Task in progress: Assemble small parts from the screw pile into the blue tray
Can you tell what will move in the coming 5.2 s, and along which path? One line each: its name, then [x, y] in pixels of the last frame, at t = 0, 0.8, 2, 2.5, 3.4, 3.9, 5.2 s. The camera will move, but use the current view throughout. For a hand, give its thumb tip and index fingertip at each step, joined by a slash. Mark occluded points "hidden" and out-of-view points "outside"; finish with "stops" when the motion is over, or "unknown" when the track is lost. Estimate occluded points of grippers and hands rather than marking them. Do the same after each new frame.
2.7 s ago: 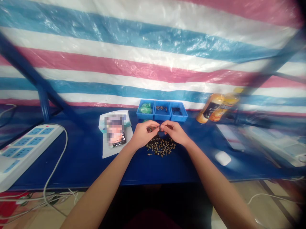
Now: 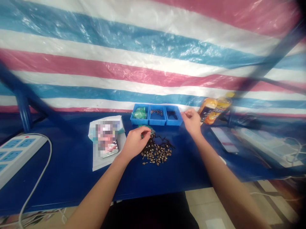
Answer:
small brass and black part: hidden hidden hidden hidden [155, 134] [156, 134] [171, 127]
left hand: [150, 133]/[152, 134] [150, 132]/[152, 132] [150, 136]/[153, 136] [151, 136]/[154, 135] [156, 136]/[156, 135] stops
right hand: [182, 113]/[184, 115] [166, 139]/[163, 139] [165, 131]/[164, 133] [166, 130]/[165, 130] [156, 135]/[154, 135] [158, 135]/[155, 132] [171, 125]/[174, 133]

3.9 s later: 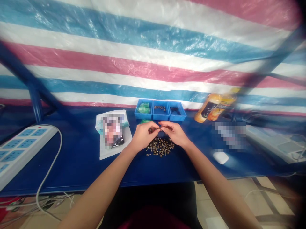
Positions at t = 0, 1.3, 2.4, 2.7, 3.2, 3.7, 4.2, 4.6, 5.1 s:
small brass and black part: [160, 127] [174, 121] hidden hidden hidden hidden hidden hidden hidden
small brass and black part: hidden hidden hidden hidden hidden [164, 129] [161, 129] [161, 130] [172, 122]
right hand: [161, 128]/[158, 125] [174, 118]/[177, 127] [169, 122]/[173, 132] [179, 116]/[178, 115] [170, 127]/[167, 124] [166, 129]/[164, 129] [163, 128]/[163, 132] [164, 128]/[164, 134] [173, 119]/[173, 124]

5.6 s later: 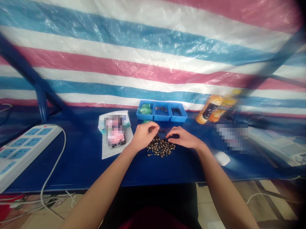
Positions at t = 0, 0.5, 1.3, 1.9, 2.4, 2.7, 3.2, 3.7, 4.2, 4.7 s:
small brass and black part: hidden [161, 140] [161, 130] [161, 129] [162, 130] [165, 128] [171, 121] hidden hidden hidden
right hand: [169, 140]/[166, 139] [164, 142]/[161, 140] [162, 133]/[163, 132] [163, 132]/[161, 130] [163, 131]/[163, 133] [165, 127]/[170, 136] [171, 121]/[171, 117] [170, 134]/[168, 137] [172, 140]/[172, 141] [171, 136]/[171, 137]

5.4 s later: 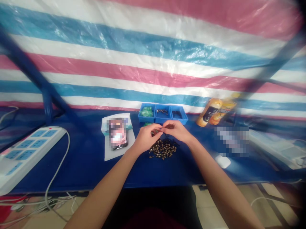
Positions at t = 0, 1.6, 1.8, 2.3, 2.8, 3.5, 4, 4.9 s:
small brass and black part: hidden hidden hidden [164, 144] [165, 139] [161, 132] [162, 130] [164, 132]
left hand: [161, 133]/[162, 129] [155, 127]/[155, 130] [155, 127]/[155, 130] [155, 127]/[155, 130] [156, 127]/[155, 131] [163, 135]/[162, 134] [162, 132]/[161, 130] [157, 128]/[157, 129]
right hand: [161, 132]/[162, 130] [168, 137]/[163, 138] [170, 142]/[165, 142] [166, 146]/[164, 145] [165, 142]/[165, 142] [161, 134]/[162, 134] [163, 130]/[163, 133] [164, 133]/[163, 135]

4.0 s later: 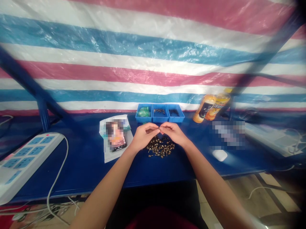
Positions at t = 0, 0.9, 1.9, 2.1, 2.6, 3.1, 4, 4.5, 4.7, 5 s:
small brass and black part: hidden hidden hidden [159, 139] [159, 132] [159, 131] [157, 128] [158, 128] [160, 128] [166, 120]
left hand: [160, 131]/[159, 129] [155, 127]/[155, 128] [154, 127]/[155, 128] [154, 127]/[155, 129] [156, 128]/[156, 130] [158, 131]/[158, 135] [157, 129]/[158, 130] [156, 126]/[157, 130] stops
right hand: [161, 129]/[160, 131] [162, 132]/[161, 134] [159, 140]/[160, 140] [160, 140]/[160, 140] [160, 133]/[160, 133] [159, 133]/[161, 132] [158, 129]/[157, 129] [159, 127]/[162, 133] [160, 126]/[167, 135] [165, 120]/[165, 118]

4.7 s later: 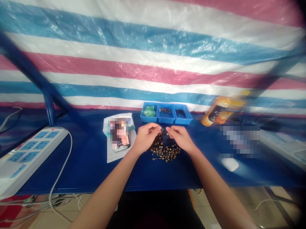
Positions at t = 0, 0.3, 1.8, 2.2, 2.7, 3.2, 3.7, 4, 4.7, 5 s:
small brass and black part: [166, 129] [173, 121] hidden hidden hidden hidden hidden hidden hidden hidden
small brass and black part: hidden hidden [162, 130] [162, 130] [164, 131] [164, 131] [172, 125] [179, 119] hidden hidden
left hand: [161, 127]/[161, 130] [160, 127]/[160, 130] [162, 130]/[163, 131] [162, 131]/[162, 131] [163, 132]/[162, 132] [164, 133]/[163, 131] [162, 130]/[161, 129] [161, 129]/[161, 129] stops
right hand: [167, 127]/[173, 137] [173, 121]/[172, 118] [163, 132]/[163, 129] [163, 132]/[163, 129] [165, 130]/[165, 134] [165, 128]/[166, 134] [173, 122]/[173, 129] [180, 117]/[179, 119] [171, 134]/[167, 132] [171, 133]/[169, 134]

